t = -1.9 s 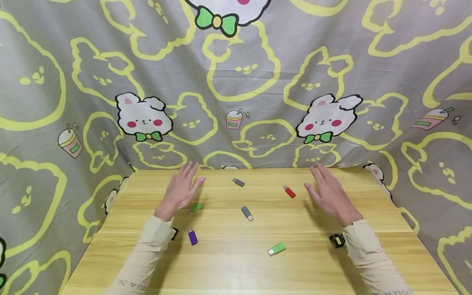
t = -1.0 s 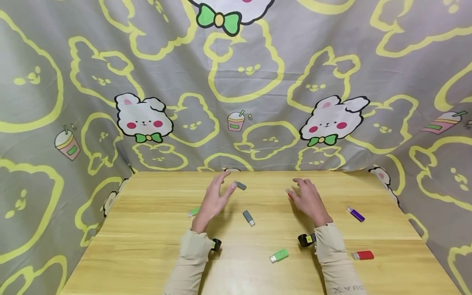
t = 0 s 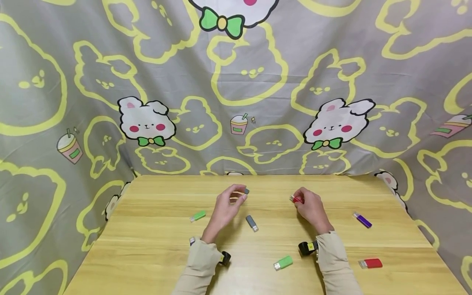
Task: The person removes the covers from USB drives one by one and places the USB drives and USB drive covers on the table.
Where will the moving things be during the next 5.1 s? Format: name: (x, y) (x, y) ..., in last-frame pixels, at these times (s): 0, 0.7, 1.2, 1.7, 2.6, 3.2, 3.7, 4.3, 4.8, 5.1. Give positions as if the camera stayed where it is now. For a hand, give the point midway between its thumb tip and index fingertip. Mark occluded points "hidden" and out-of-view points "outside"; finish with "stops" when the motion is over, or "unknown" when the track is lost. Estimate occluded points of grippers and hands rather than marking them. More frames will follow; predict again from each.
red USB drive: (296, 200) (280, 190) (266, 195) (265, 195) (264, 196) (268, 198) (277, 191) (271, 186) stops
clear USB cover: (292, 198) (276, 187) (262, 191) (262, 191) (260, 192) (249, 187) hidden hidden (248, 191) (248, 192)
left hand: (247, 193) (254, 188) (263, 190) (263, 192) (262, 191) (251, 185) (245, 185) (245, 187) stops
right hand: (297, 201) (281, 192) (267, 196) (264, 198) (263, 199) (269, 201) (275, 193) (272, 185) stops

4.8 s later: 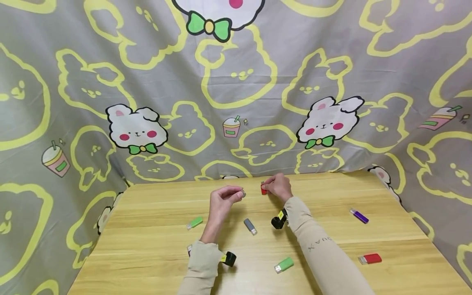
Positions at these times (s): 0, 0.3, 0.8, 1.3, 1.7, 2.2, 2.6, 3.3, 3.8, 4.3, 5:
clear USB cover: (244, 194) (244, 194) (245, 194) (247, 194) (255, 190) (258, 191) (258, 191) (258, 192) (258, 192) hidden hidden
left hand: (243, 192) (242, 192) (244, 194) (247, 193) (255, 188) (259, 190) (259, 189) (239, 183) (222, 184) (220, 184) (217, 184)
right hand: (265, 187) (265, 187) (272, 184) (280, 191) (285, 190) (288, 190) (289, 190) (285, 190) (275, 190) (246, 186) (235, 194)

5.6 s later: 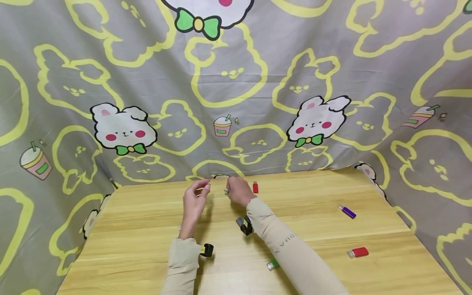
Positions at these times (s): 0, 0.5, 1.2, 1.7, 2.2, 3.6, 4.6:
gray USB drive: (228, 191) (242, 184) (246, 189) (239, 191) (238, 192) (247, 185) (237, 189)
clear USB cover: hidden (239, 182) (243, 186) (236, 188) (235, 189) (224, 189) (220, 190)
left hand: (208, 184) (211, 183) (230, 186) (237, 189) (236, 189) (223, 187) (219, 189)
right hand: (229, 193) (241, 186) (246, 190) (240, 193) (239, 195) (248, 183) (237, 186)

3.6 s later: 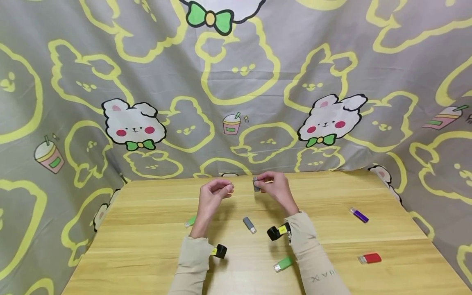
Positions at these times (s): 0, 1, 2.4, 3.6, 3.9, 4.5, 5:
gray USB drive: (256, 184) (244, 188) stops
right hand: (256, 183) (245, 185) (274, 191) (278, 191) (276, 192) (293, 194) (347, 199)

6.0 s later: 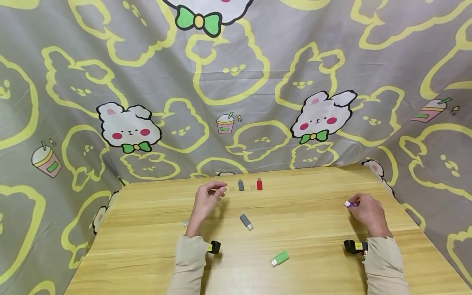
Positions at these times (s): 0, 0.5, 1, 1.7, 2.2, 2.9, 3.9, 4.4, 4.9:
purple USB drive: (352, 204) (344, 197) (313, 184) (272, 181) (258, 188) (250, 192) (248, 194) (258, 190) (277, 178)
clear USB cover: (347, 203) (340, 195) (309, 183) (267, 180) (253, 187) (246, 190) (243, 192) (233, 188) (229, 187)
left hand: (226, 187) (227, 188) (233, 189) (240, 188) (246, 188) (247, 191) (244, 193) (232, 188) (227, 186)
right hand: (353, 207) (342, 200) (312, 186) (271, 182) (258, 189) (249, 194) (247, 196) (258, 192) (279, 177)

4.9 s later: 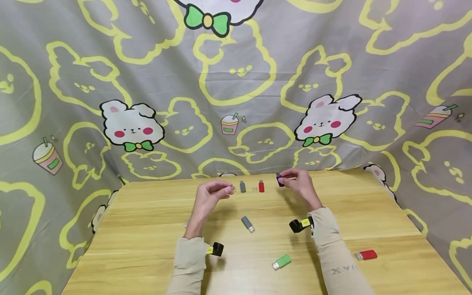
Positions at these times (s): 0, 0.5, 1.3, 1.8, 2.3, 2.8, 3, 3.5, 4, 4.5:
clear USB cover: (233, 188) (234, 190) (237, 192) (246, 188) (268, 183) (272, 187) stops
left hand: (231, 187) (233, 190) (235, 191) (246, 186) (270, 182) (274, 186) (275, 185) (273, 181) (255, 181) (237, 183)
right hand: (282, 179) (279, 183) (285, 180) (298, 186) (308, 186) (313, 187) (314, 188) (315, 187) (311, 187) (304, 188)

